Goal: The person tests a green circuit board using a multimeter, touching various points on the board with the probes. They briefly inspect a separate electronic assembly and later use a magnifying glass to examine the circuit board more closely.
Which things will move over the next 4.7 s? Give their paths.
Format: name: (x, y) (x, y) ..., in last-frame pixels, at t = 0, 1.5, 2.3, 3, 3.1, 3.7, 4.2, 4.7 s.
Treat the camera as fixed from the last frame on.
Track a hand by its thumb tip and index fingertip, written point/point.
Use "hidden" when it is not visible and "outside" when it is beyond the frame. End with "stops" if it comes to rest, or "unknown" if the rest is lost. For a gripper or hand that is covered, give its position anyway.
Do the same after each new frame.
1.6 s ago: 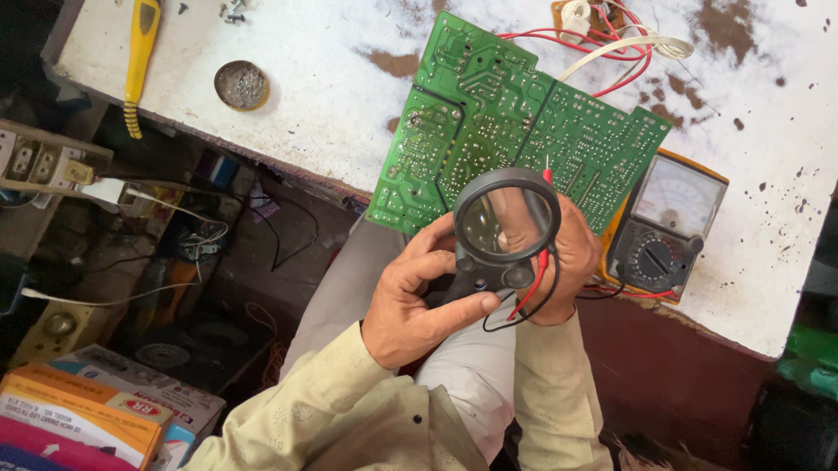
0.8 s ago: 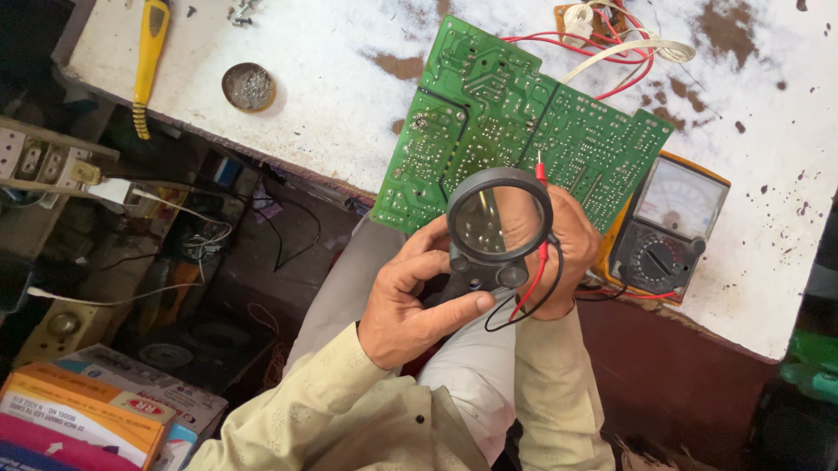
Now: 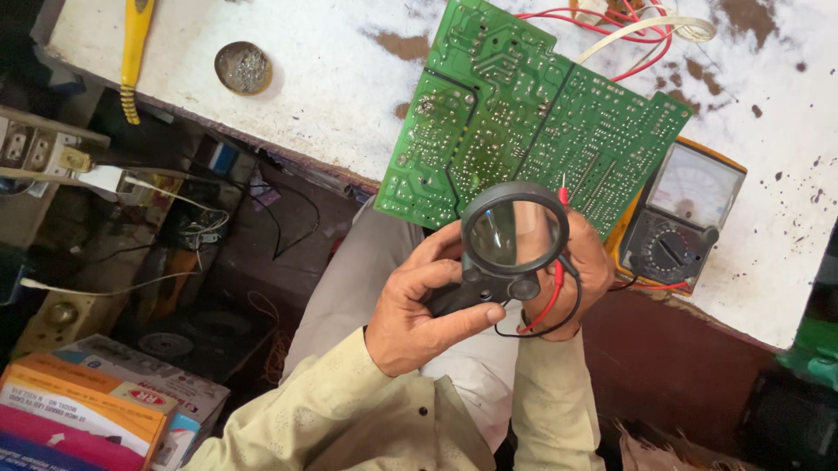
black magnifying glass: (505, 254) (488, 249) (478, 248) (298, 191) (291, 197) (286, 199) (340, 195) (426, 230)
yellow analog multimeter: (681, 217) (681, 217) (681, 217) (675, 215) (673, 215) (762, 234) stops
red and black test probes: (562, 255) (538, 243) (549, 259) (679, 295) (688, 287) (797, 357) (563, 395) hidden
left hand: (495, 321)/(492, 287) (479, 315)/(479, 282) (464, 313)/(464, 283) (323, 236)/(328, 226) (315, 242)/(321, 234) (311, 243)/(318, 239) (357, 242)/(361, 232) (428, 291)/(419, 277)
right hand: (527, 212)/(539, 207) (498, 205)/(515, 200) (523, 236)/(534, 225) (604, 259)/(728, 258) (602, 246)/(725, 246) (749, 313)/(831, 318) (557, 378)/(565, 368) (583, 308)/(586, 303)

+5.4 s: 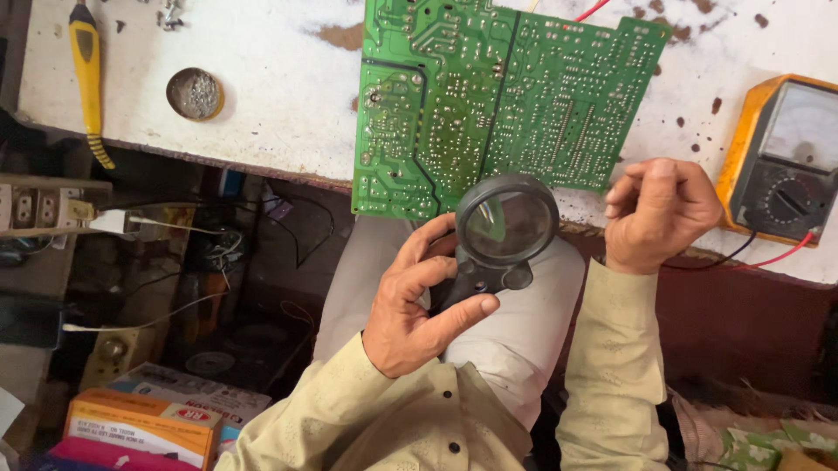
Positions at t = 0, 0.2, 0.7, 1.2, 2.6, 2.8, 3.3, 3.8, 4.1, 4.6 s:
green and orange circuit board: (498, 105) (498, 105) (498, 105) (498, 105) (498, 105) (496, 108) (404, 130) (430, 221) (441, 216) (449, 164)
black magnifying glass: (496, 249) (496, 252) (498, 260) (501, 268) (336, 163) (350, 149) outside (763, 273) (648, 296) (614, 327)
left hand: (490, 308)/(479, 279) (492, 314)/(480, 287) (493, 325)/(484, 291) (495, 331)/(487, 300) (351, 214)/(357, 180) (364, 194)/(377, 169) (296, 127)/(275, 97) (650, 309)/(629, 287) (578, 309)/(572, 292) (543, 327)/(559, 297)
right hand: (666, 162)/(641, 181) (647, 164)/(624, 179) (645, 159)/(625, 174) (642, 159)/(624, 174) (613, 117)/(621, 112) (590, 128)/(599, 116) (481, 192)/(468, 206) (406, 204)/(375, 202) (557, 259)/(537, 230) (549, 288)/(533, 265)

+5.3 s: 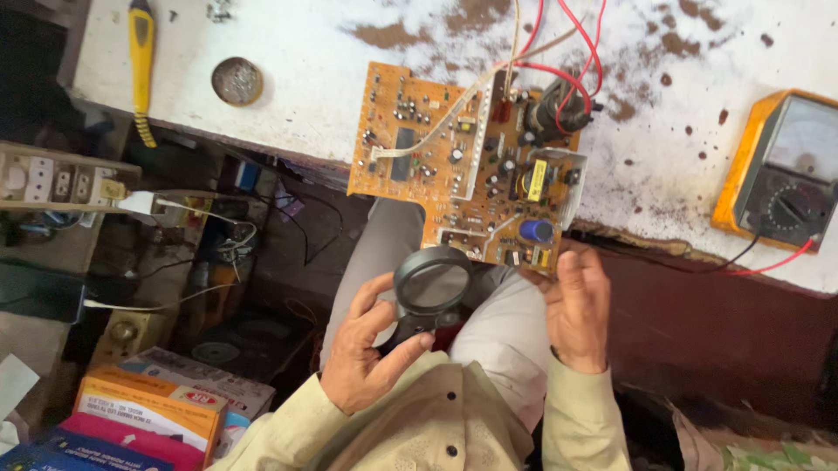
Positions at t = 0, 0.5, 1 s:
black magnifying glass: (427, 301) (461, 307) (452, 268)
left hand: (425, 345)/(415, 322) (445, 345)/(424, 325) (447, 320)/(438, 300)
right hand: (573, 253)/(552, 239) (556, 237)/(523, 220) (566, 250)/(530, 228)

